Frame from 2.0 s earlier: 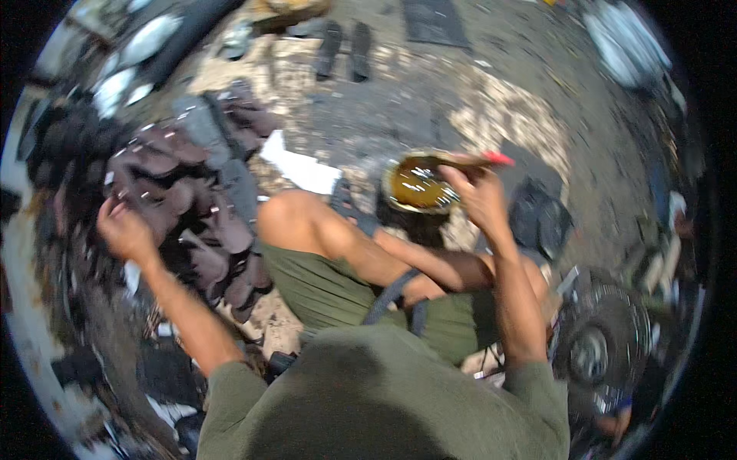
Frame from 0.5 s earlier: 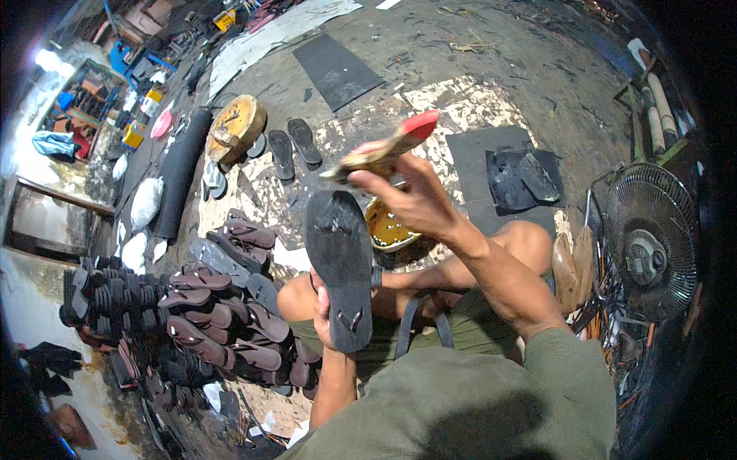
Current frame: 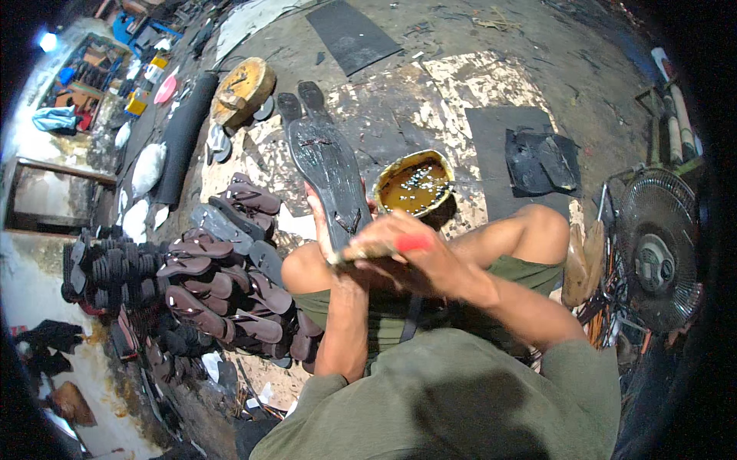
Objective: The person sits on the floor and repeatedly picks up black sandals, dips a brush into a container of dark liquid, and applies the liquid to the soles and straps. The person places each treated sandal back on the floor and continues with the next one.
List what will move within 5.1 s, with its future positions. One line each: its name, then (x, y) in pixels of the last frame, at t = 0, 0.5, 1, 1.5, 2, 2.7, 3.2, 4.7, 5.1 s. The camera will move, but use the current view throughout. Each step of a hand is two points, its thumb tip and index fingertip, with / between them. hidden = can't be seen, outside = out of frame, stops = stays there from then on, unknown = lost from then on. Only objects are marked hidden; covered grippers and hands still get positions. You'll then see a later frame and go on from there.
red-tipped paintbrush: (380, 248) (460, 193) (544, 190) (510, 147) (420, 157) (371, 219) (407, 112) (555, 160) (575, 182)
brown sandal with black sole: (329, 182) (335, 122) (348, 96) (340, 96) stops
brown sandal with black sole: hidden hidden hidden (187, 263) (284, 281) (343, 235) (362, 232) (364, 100) (381, 79)
left hand: (303, 204)/(329, 176) (318, 127)/(338, 119) (353, 97)/(346, 104) (188, 255)/(170, 254) (269, 301)/(267, 287) (310, 250)/(322, 220) (309, 248)/(344, 223) (371, 127)/(361, 124) (343, 105)/(327, 96)
right hand: (375, 265)/(363, 246) (423, 221)/(422, 204) (516, 195)/(526, 186) (488, 155)/(486, 143) (412, 167)/(413, 157) (353, 252)/(348, 235) (386, 141)/(388, 121) (529, 163)/(532, 154) (558, 180)/(559, 176)

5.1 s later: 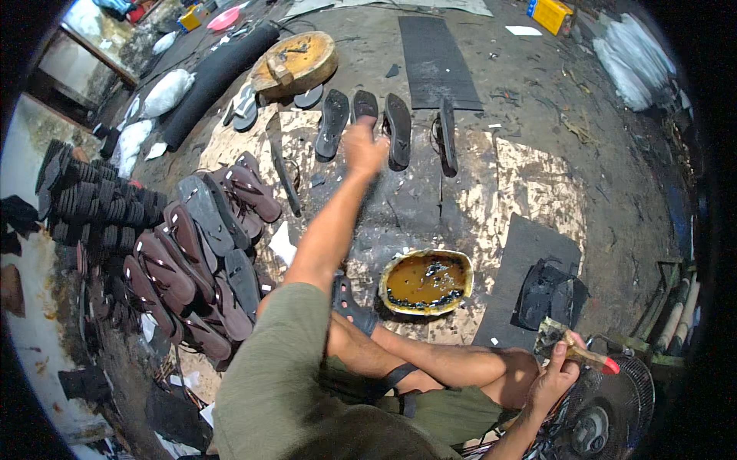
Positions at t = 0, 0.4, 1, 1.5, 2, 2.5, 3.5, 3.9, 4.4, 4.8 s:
red-tipped paintbrush: (576, 351) (456, 271) (530, 270) (363, 353) (477, 290) (375, 404) (572, 282) (580, 294) (572, 283) (457, 251)
brown sandal with black sole: hidden (248, 196) (242, 312) (329, 330) (346, 349) (325, 269) (352, 209) (467, 131) (458, 128) (458, 128)
left hand: (383, 139)/(370, 121) (240, 210)/(225, 183) (258, 336)/(238, 305) (293, 336)/(310, 301) (306, 353)/(327, 316) (287, 273)/(341, 256) (341, 232)/(344, 219) (462, 153)/(455, 144) (282, 160)/(281, 170) (156, 287)/(149, 285)
right hand: (563, 345)/(565, 335) (449, 282)/(450, 270) (519, 283)/(524, 271) (346, 364)/(345, 358) (439, 312)/(447, 282) (352, 413)/(351, 404) (543, 282)/(528, 282) (568, 285)/(571, 275) (565, 282)/(560, 273) (443, 266)/(448, 258)

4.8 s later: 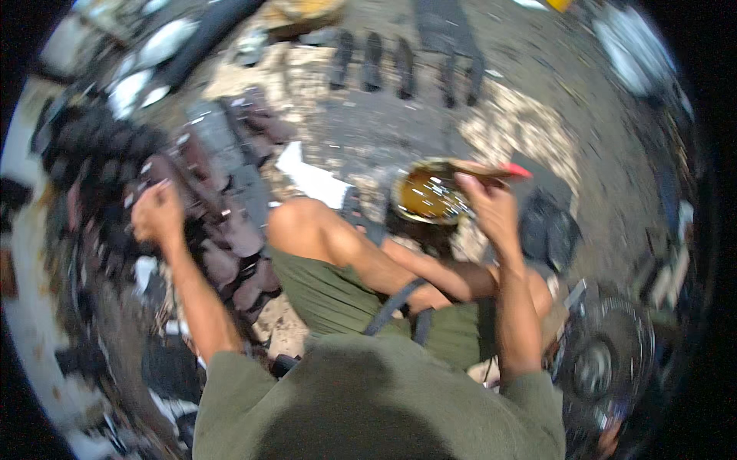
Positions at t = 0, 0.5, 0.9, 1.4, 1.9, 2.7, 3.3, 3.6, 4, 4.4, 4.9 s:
red-tipped paintbrush: (478, 169) (493, 195) (462, 158) (492, 187) (413, 267) (574, 218) (581, 237) (579, 237) (581, 229) (450, 184) (534, 200)
brown sandal with black sole: (170, 190) (275, 212) (381, 228) (389, 227) (369, 171) (368, 145) (510, 99) stops
brown sandal with black sole: hidden hidden hidden hidden hidden hidden hidden hidden (152, 222) (143, 207) (268, 213)
left hand: (170, 185)/(162, 185) (289, 250)/(267, 214) (343, 217)/(360, 182) (335, 238)/(352, 196) (319, 167)/(352, 143) (342, 139)/(364, 143) (497, 118)/(496, 118) (539, 117)/(532, 113) (519, 79)/(507, 67) (145, 211)/(139, 211) (281, 242)/(262, 208)
right hand: (466, 178)/(468, 177) (489, 204)/(492, 194) (433, 166)/(440, 150) (463, 192)/(469, 174) (383, 285)/(383, 267) (552, 209)/(555, 193) (571, 223)/(573, 220) (578, 229)/(575, 226) (582, 224)/(573, 215) (447, 194)/(451, 187) (523, 205)/(528, 198)

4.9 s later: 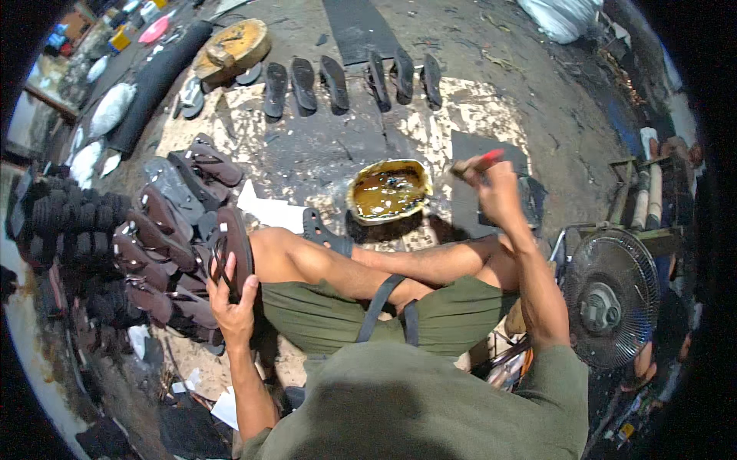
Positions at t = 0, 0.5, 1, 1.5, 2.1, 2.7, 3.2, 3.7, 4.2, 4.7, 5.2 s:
red-tipped paintbrush: (476, 163) (368, 229) (428, 134) (386, 262) (507, 168) (537, 181) (538, 188) (495, 164) (401, 169) (411, 145) (429, 144)
brown sandal with black sole: (231, 253) (317, 229) (331, 241) (315, 182) (304, 167) (452, 85) (456, 77) stops
brown sandal with black sole: hidden hidden hidden hidden hidden hidden hidden (130, 257) (218, 258) (310, 228) (324, 237)
left hand: (252, 277)/(226, 251) (272, 236)/(299, 208) (278, 252)/(321, 225) (269, 181)/(320, 174) (268, 170)/(302, 161) (447, 102)/(442, 100) (461, 100)/(459, 114) (136, 250)/(123, 267) (209, 270)/(196, 255) (280, 233)/(289, 199) (294, 252)/(305, 215)
right hand: (466, 172)/(469, 164) (344, 247)/(337, 226) (396, 148)/(394, 133) (356, 285)/(354, 266) (473, 171)/(475, 152) (522, 172)/(519, 168) (526, 180)/(524, 179) (486, 163)/(481, 156) (394, 179)/(400, 169) (380, 156)/(377, 147) (404, 153)/(395, 145)

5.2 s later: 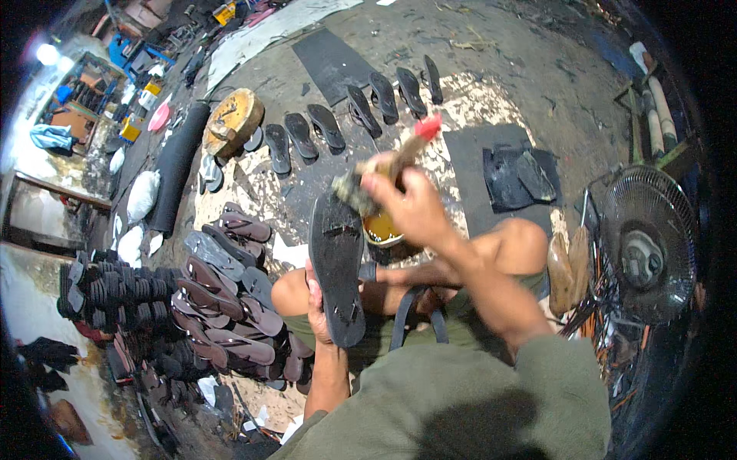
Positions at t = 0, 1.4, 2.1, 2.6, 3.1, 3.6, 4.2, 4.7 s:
red-tipped paintbrush: (389, 164) (488, 152) (549, 188) (511, 153) (389, 200) (432, 143) (384, 192) (357, 300)
brown sandal with black sole: (337, 268) (316, 204) (272, 156) (256, 152) stops
brown sandal with black sole: hidden hidden hidden (179, 322) (259, 337) (300, 262) (350, 262) (294, 218)
left hand: (311, 285)/(315, 253) (309, 220)/(322, 217) (276, 175)/(274, 172) (189, 312)/(175, 331) (239, 331)/(229, 319) (280, 272)/(282, 248) (324, 275)/(326, 245) (267, 230)/(302, 205)
right hand: (368, 181)/(362, 175) (459, 159)/(458, 147) (532, 184)/(536, 182) (502, 155)/(500, 149) (392, 207)/(391, 195) (401, 154)/(401, 151) (367, 202)/(361, 192) (349, 318)/(341, 304)

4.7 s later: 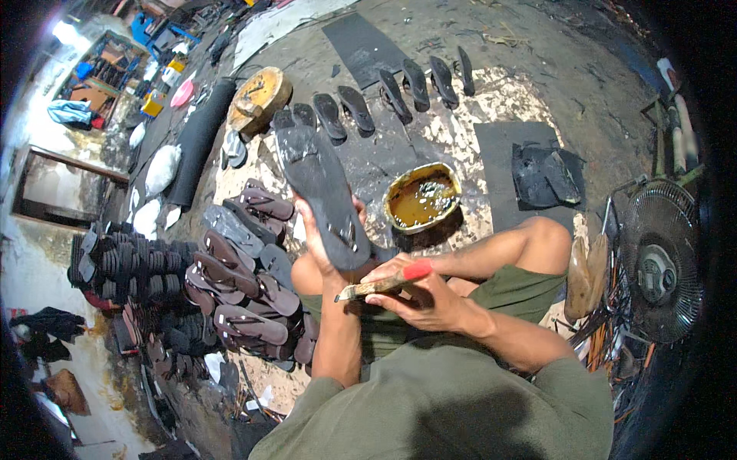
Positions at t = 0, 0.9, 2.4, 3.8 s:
red-tipped paintbrush: (383, 283) (575, 194) (400, 169) (347, 205)
brown sandal with black sole: (322, 195) (309, 184) (290, 182) (290, 182)
brown sandal with black sole: hidden hidden (361, 240) (344, 201)
left hand: (294, 206)/(332, 183) (295, 183)/(302, 185) (330, 246)/(344, 223) (312, 215)/(337, 195)
right hand: (374, 301)/(367, 286) (556, 189)/(559, 181) (376, 184)/(377, 171) (345, 217)/(336, 205)

